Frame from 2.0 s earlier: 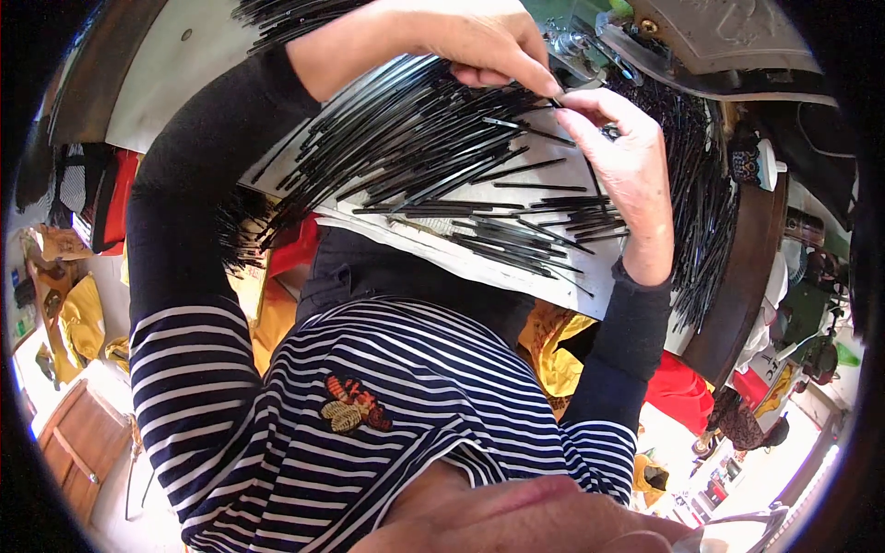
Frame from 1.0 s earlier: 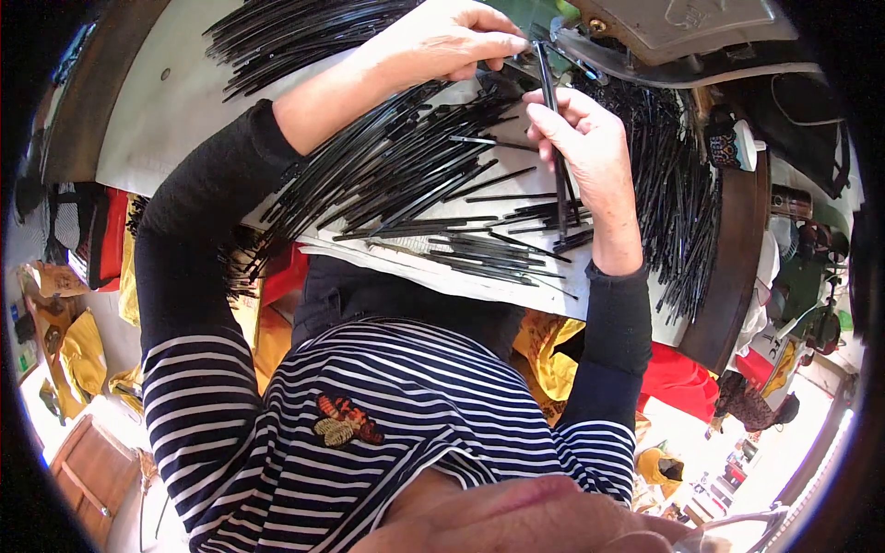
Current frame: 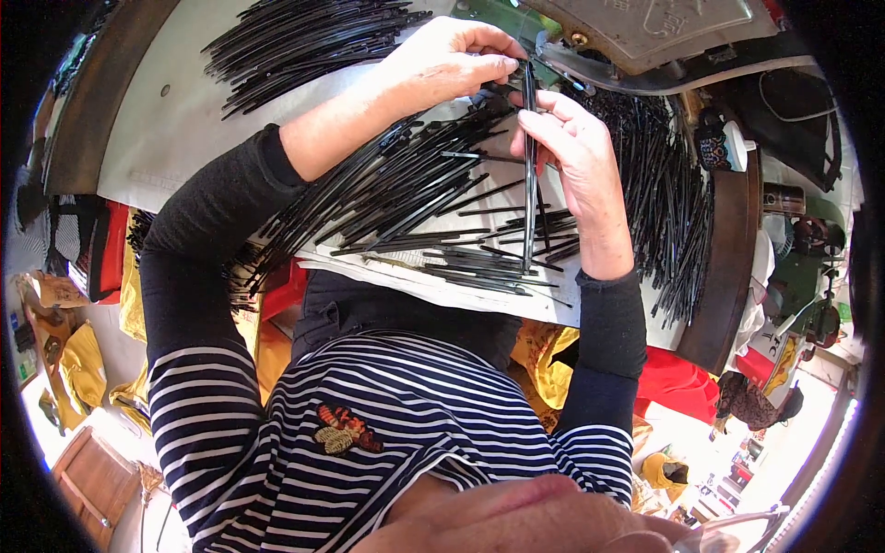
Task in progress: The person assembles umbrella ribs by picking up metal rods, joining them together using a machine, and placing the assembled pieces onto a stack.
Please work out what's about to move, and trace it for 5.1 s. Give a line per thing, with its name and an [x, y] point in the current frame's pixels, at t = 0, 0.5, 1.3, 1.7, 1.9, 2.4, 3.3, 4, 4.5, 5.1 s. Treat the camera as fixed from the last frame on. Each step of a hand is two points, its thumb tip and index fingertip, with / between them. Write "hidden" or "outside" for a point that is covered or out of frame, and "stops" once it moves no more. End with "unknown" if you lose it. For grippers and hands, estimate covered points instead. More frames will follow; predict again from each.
black folding umbrella rib assembly: [530, 163] [526, 159] [525, 169] [524, 168] [520, 169] [515, 161] [641, 210] hidden hidden hidden
short black metal strut: hidden hidden hidden hidden hidden hidden hidden [518, 128] [480, 116] [485, 101]
thin black wire link rod: hidden hidden hidden hidden hidden hidden hidden hidden [546, 143] [532, 113]
left hand: [515, 67]/[523, 61] [520, 57]/[520, 62] [531, 72]/[508, 99] [529, 66]/[506, 92] [527, 69]/[500, 93] [525, 67]/[496, 90] [512, 131]/[488, 134] [505, 128]/[508, 121] [504, 109]/[511, 117] [511, 93]/[502, 104]
right hand: [530, 115]/[515, 103] [529, 105]/[514, 97] [532, 93]/[519, 95] [533, 89]/[522, 90] [528, 87]/[518, 89] [525, 83]/[512, 81] [642, 143]/[632, 135] [576, 169]/[579, 167] [572, 152]/[572, 149] [548, 121]/[536, 114]

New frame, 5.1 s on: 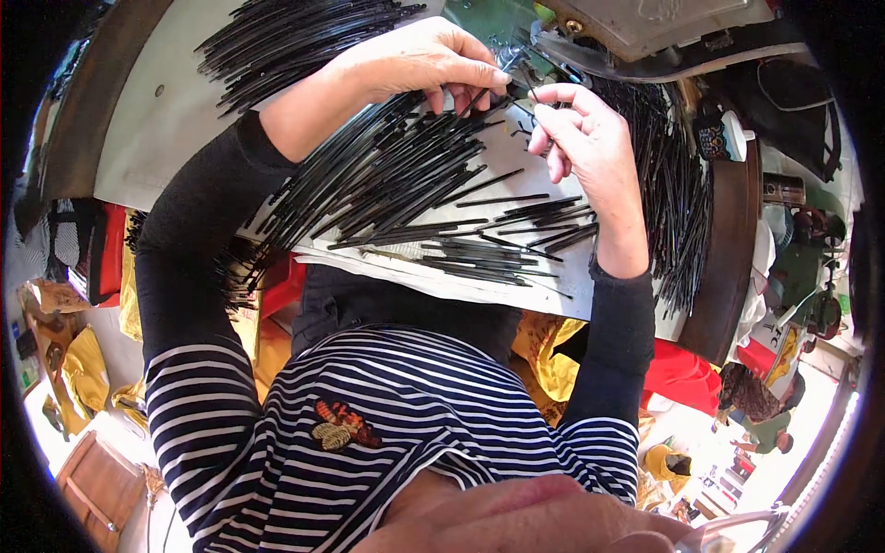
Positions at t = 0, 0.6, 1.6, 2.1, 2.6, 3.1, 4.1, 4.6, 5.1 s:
short black metal strut: [481, 91] [469, 79] [472, 62] [530, 124] [555, 170] [538, 170] [546, 168] [536, 169] [529, 108]
thin black wire link rod: [528, 102] [524, 99] [521, 80] [559, 88] [526, 117] [519, 88] [525, 89] hidden hidden
left hand: [507, 82]/[498, 94] [505, 66]/[494, 82] [511, 51]/[498, 69] [466, 58]/[460, 50] [429, 48]/[417, 39] [466, 63]/[453, 49] [480, 60]/[465, 44] [493, 66]/[483, 74] [483, 94]/[467, 101]
right hand: [545, 111]/[533, 103] [539, 105]/[527, 96] [543, 91]/[530, 78] [591, 82]/[571, 79] [530, 90]/[510, 81] [514, 95]/[495, 87] [518, 92]/[501, 85] [491, 122]/[466, 120] [533, 95]/[515, 89]

